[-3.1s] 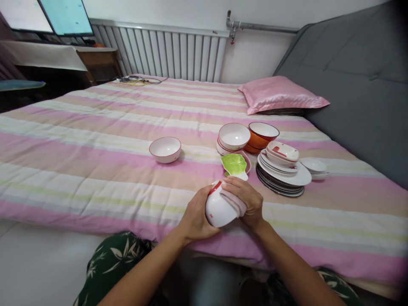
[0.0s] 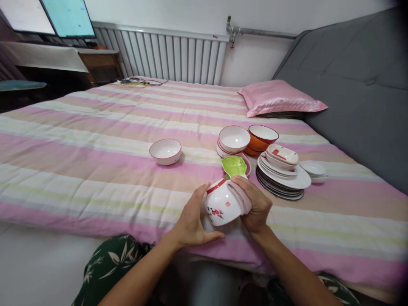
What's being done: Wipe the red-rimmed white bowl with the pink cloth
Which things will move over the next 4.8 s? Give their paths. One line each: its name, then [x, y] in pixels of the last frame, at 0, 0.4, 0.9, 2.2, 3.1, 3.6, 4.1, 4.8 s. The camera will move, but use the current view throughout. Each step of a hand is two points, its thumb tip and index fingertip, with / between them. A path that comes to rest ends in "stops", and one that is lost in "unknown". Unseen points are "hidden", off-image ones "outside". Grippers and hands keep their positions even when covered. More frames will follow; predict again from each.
red-rimmed white bowl with floral print: [223, 203] [216, 205] [215, 209] [221, 206] stops
pink cloth: [242, 196] [215, 211] [223, 205] [236, 196] [238, 195] stops
left hand: [224, 237]/[211, 186] [213, 222]/[210, 185] [215, 224]/[215, 188] stops
right hand: [234, 194]/[231, 181] [223, 202]/[210, 191] [226, 197]/[215, 189] [231, 195]/[225, 183] [231, 195]/[228, 183] stops

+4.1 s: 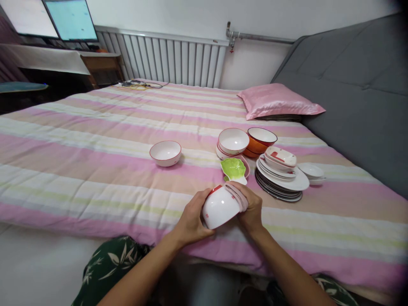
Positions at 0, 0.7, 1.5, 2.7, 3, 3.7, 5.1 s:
red-rimmed white bowl with floral print: [221, 207] [221, 207] [217, 205] [209, 214] [210, 213] [212, 211] [215, 209]
pink cloth: [238, 196] [238, 195] [235, 195] [220, 219] [222, 217] [228, 212] [237, 198]
left hand: [215, 227]/[215, 190] [215, 227]/[215, 190] [212, 224]/[211, 188] [208, 229]/[211, 195] stops
right hand: [232, 196]/[228, 184] [231, 196]/[228, 184] [234, 214]/[228, 181] [222, 216]/[206, 211] [227, 212]/[209, 206] [233, 210]/[216, 200] [226, 203]/[225, 188]

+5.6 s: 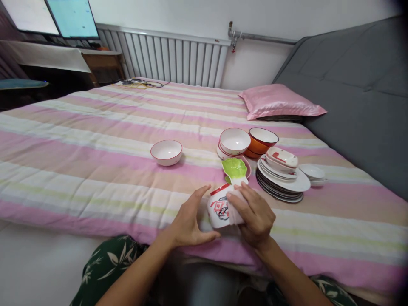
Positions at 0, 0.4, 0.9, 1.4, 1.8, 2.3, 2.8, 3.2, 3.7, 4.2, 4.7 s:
red-rimmed white bowl with floral print: [223, 207] [216, 212] [218, 210] [221, 210] [217, 211] [215, 213] [219, 212] [220, 211] [214, 210] [215, 211] [219, 211]
pink cloth: [236, 211] [226, 219] [238, 204] [243, 199] [224, 219] [228, 217] [240, 203] [242, 198] [227, 218] [236, 209] [241, 204]
left hand: [218, 236]/[211, 188] [213, 232]/[216, 193] [212, 232]/[217, 191] [212, 232]/[216, 191] [222, 239]/[213, 189] [212, 233]/[216, 191] [211, 233]/[217, 191] [210, 233]/[216, 190] [220, 231]/[212, 189] [212, 229]/[214, 192] [211, 228]/[214, 192]
right hand: [237, 206]/[227, 197] [227, 212]/[213, 206] [234, 203]/[228, 190] [233, 202]/[232, 188] [234, 211]/[219, 202] [232, 207]/[218, 201] [232, 203]/[230, 189] [230, 202]/[229, 187] [231, 209]/[220, 201] [231, 206]/[226, 192] [230, 206]/[230, 190]

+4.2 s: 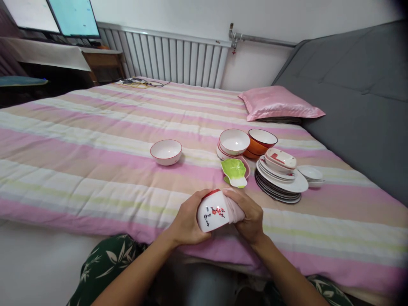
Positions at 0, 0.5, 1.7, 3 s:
red-rimmed white bowl with floral print: [214, 211] [217, 210] [207, 199] [197, 182]
pink cloth: [235, 209] [240, 204] [228, 199] [227, 198]
left hand: [210, 228]/[213, 192] [209, 228]/[213, 192] [190, 198]/[196, 184] [196, 201]/[199, 203]
right hand: [229, 206]/[225, 192] [229, 206]/[229, 190] [224, 205]/[226, 183] [222, 204]/[223, 186]

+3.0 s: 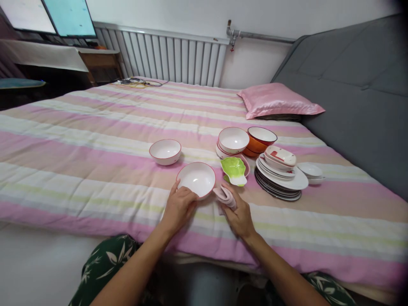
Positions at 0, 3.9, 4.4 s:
red-rimmed white bowl with floral print: [196, 181] [221, 196] [222, 194]
pink cloth: [226, 197] [233, 202] [237, 194]
left hand: [196, 201]/[198, 202] [215, 218]/[210, 191] [214, 209]/[215, 206]
right hand: [222, 203]/[223, 185] [215, 212]/[233, 193] [228, 208]/[240, 184]

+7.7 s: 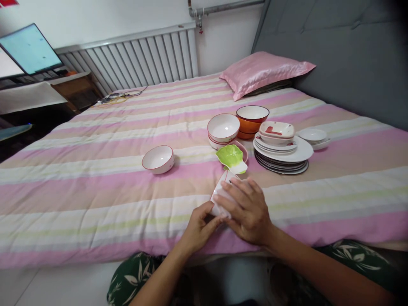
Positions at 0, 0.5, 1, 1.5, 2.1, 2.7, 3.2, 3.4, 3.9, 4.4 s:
red-rimmed white bowl with floral print: [224, 195] [228, 198] [222, 194] [224, 197] [226, 192] [231, 203] [226, 202] [225, 195] [226, 189] [221, 190]
pink cloth: [223, 206] [242, 176] [226, 209] [232, 208] [215, 222] [242, 178] [235, 197] [222, 211] [215, 213] [215, 218]
left hand: [224, 216]/[223, 218] [226, 221]/[226, 220] [223, 215]/[221, 212] [225, 223]/[224, 224] [220, 218]/[223, 216] [233, 232]/[228, 235] [230, 229]/[228, 231] [225, 220]/[222, 224] [219, 217]/[221, 213] [221, 219]/[219, 221]
right hand: [224, 214]/[215, 198] [248, 188]/[240, 168] [226, 216]/[218, 198] [231, 217]/[224, 196] [224, 225]/[209, 217] [242, 184]/[234, 172] [231, 213]/[229, 182] [220, 230]/[215, 199] [220, 219]/[209, 205] [221, 221]/[208, 211]

